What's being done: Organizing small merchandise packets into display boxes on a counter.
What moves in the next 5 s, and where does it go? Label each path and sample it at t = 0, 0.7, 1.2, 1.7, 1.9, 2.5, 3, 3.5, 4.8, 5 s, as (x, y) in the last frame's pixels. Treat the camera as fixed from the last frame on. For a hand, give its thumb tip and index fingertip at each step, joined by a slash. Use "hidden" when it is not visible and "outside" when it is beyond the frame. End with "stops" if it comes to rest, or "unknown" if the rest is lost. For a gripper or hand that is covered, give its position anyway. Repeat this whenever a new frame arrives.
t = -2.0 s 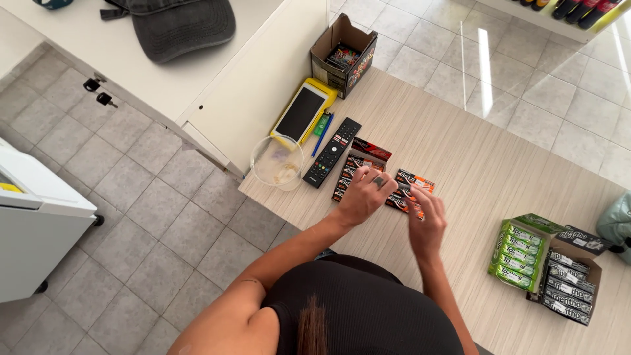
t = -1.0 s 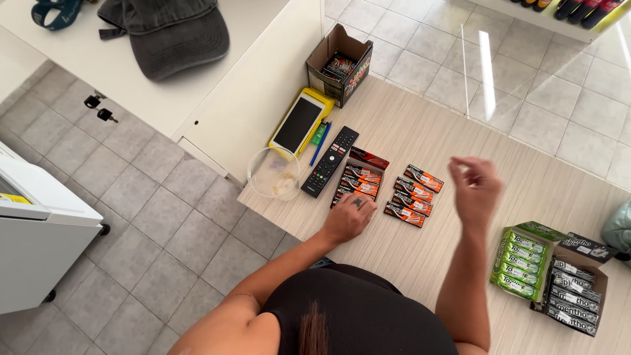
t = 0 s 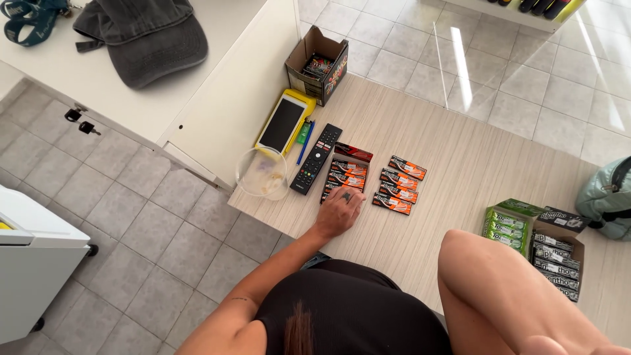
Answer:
orange and black gum packet: hidden hidden hidden hidden hidden hidden (375, 181) (400, 178) stops
left hand: (361, 201)/(361, 199) (362, 202)/(361, 201) (345, 181)/(354, 164) (337, 185)/(343, 175) (341, 177)/(345, 173) (332, 199)/(343, 190) (355, 188)/(361, 184) (324, 202)/(334, 195) (344, 180)/(347, 170) (342, 176)/(346, 168)
right hand: (426, 189)/(498, 236) (574, 167)/(590, 181) unknown

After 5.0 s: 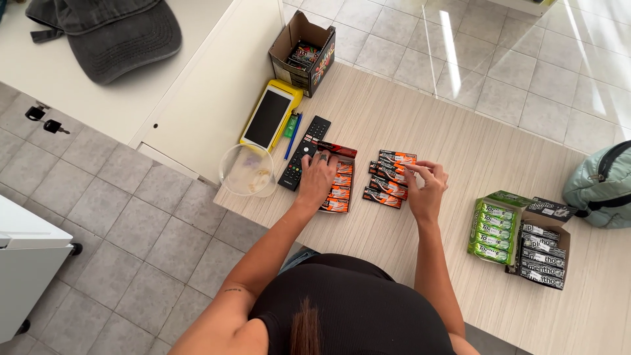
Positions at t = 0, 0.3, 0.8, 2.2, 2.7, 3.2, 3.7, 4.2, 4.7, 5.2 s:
orange and black gum packet: hidden hidden hidden hidden hidden hidden hidden (359, 191) (391, 187) (389, 190)
orange and black gum packet: hidden hidden hidden hidden (358, 190) (403, 176) (390, 177) (384, 178) stops
orange and black gum packet: hidden hidden (356, 180) (388, 170) stops
left hand: (330, 169)/(334, 161) (330, 168)/(335, 161) (349, 180)/(349, 175) (324, 196)/(330, 183) (345, 193)/(348, 186) (326, 199)/(331, 191) (323, 210)/(325, 200) (344, 195)/(344, 191) (323, 192)/(328, 173) (326, 176)/(328, 172)
right hand: (404, 172)/(405, 167) (398, 168)/(397, 164) (360, 181)/(355, 178) (404, 176)/(408, 170) (352, 193)/(353, 185) (414, 172)/(415, 173) (401, 175)/(405, 175) (357, 197)/(358, 191) (399, 188)/(404, 179) (395, 194)/(398, 186)

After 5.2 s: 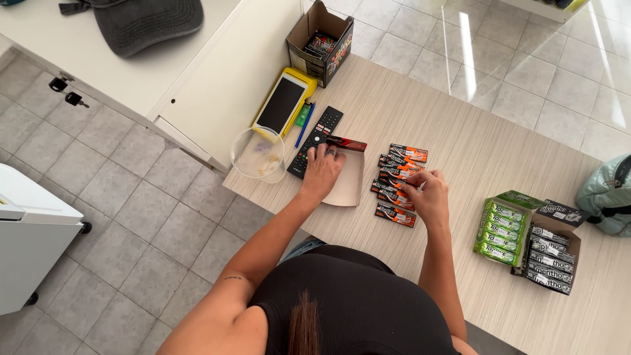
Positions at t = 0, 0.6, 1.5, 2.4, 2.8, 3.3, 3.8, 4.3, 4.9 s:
red and black gum display box: (344, 171) (343, 173) (356, 166) (359, 166) (356, 165) stops
orange and black gum packet: (398, 184) (393, 184) (396, 191) (355, 193) (354, 193) (354, 192) (350, 190) (356, 193) (356, 193)
orange and black gum packet: (397, 170) (397, 170) (397, 170) (403, 167) (406, 165) (387, 157) (348, 175) stops
left hand: (335, 167)/(337, 163) (340, 202)/(350, 181) (350, 198)/(349, 197) stops
right hand: (404, 188)/(408, 181) (387, 191)/(389, 179) (402, 202)/(402, 194) (385, 173)/(384, 170) (406, 176)/(409, 167) (393, 160)/(392, 160) (353, 173)/(354, 174) (380, 164)/(379, 163) (400, 167)/(403, 160)

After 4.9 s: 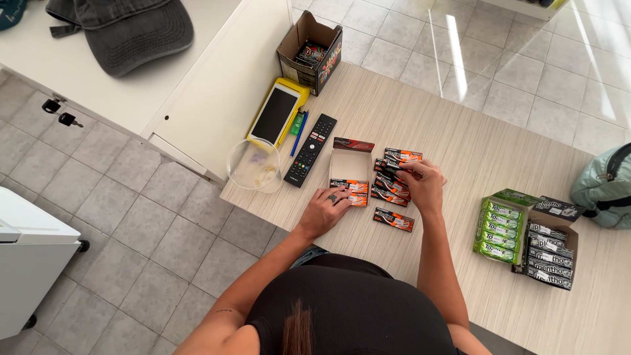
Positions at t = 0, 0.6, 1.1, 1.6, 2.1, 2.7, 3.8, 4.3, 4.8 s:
orange and black gum packet: (393, 168) (343, 171) stops
orange and black gum packet: (395, 165) (395, 165) (393, 167) (391, 168) (346, 151) (343, 160) (349, 163) stops
orange and black gum packet: hidden (400, 174) (400, 174) (400, 174) (400, 174) (400, 174) (392, 168) (390, 172) (349, 176)
right hand: (396, 172)/(399, 164) (347, 170)/(342, 165) (368, 165)/(366, 162) (405, 162)/(405, 163) (355, 148)/(346, 145) (350, 160)/(340, 155) (403, 164)/(404, 162) (399, 171)/(408, 161) (354, 178)/(351, 166)

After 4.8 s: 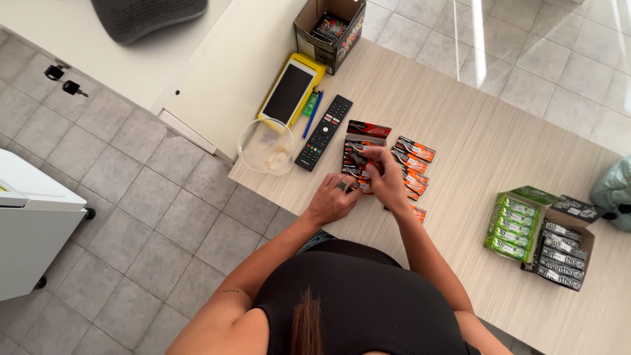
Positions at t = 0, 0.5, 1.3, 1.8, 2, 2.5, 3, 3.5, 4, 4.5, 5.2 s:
orange and black gum packet: (415, 149) (415, 149) (415, 149) (418, 149) (409, 149) (367, 169) stops
orange and black gum packet: (365, 163) (358, 183) (368, 188) stops
orange and black gum packet: hidden hidden (410, 164) (410, 164) (410, 164) (410, 164) (411, 162) (412, 160) (396, 150) (360, 160) (366, 161)
left hand: (360, 192)/(357, 193) (361, 190)/(359, 186) (363, 192)/(353, 195) (364, 194)/(366, 189) (365, 193)/(366, 189) (366, 193)/(366, 190) (365, 192)/(367, 189) (364, 193)/(364, 190) (364, 193)/(364, 190) (365, 192)/(364, 190) (365, 197)/(372, 171)
right hand: (369, 165)/(366, 152) (364, 184)/(358, 178) (393, 161)/(390, 158) (420, 155)/(423, 144) (411, 150)/(411, 146) (368, 167)/(366, 165) (394, 157)/(394, 155) (409, 163)/(415, 156) (398, 153)/(395, 147) (372, 155)/(363, 149) (408, 158)/(412, 146)

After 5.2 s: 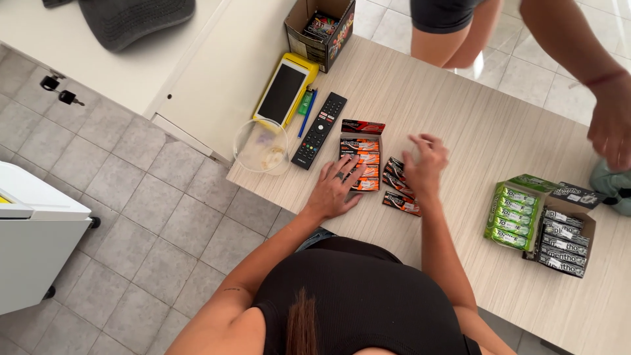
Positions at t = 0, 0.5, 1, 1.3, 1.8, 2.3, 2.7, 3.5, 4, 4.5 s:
orange and black gum packet: (397, 169) (405, 170) (407, 153) (371, 136) (364, 138) stops
orange and black gum packet: (396, 178) (396, 178) (396, 178) (396, 178) (399, 174) (401, 171) (402, 169) (362, 165) stops
left hand: (362, 193)/(368, 167) (362, 193)/(363, 165) (362, 195)/(363, 166) (363, 195)/(362, 166) (361, 193)/(361, 163) (360, 192)/(361, 162) (364, 191)/(362, 162) (363, 190)/(357, 160) (361, 188)/(361, 183) (361, 187)/(359, 184)
right hand: (404, 153)/(407, 141) (397, 180)/(403, 162) (402, 162)/(409, 145) (375, 142)/(377, 134) (369, 143)/(374, 135) (383, 142)/(371, 137) (406, 179)/(413, 166) (365, 170)/(363, 164) (383, 172)/(382, 167) (406, 192)/(415, 184)

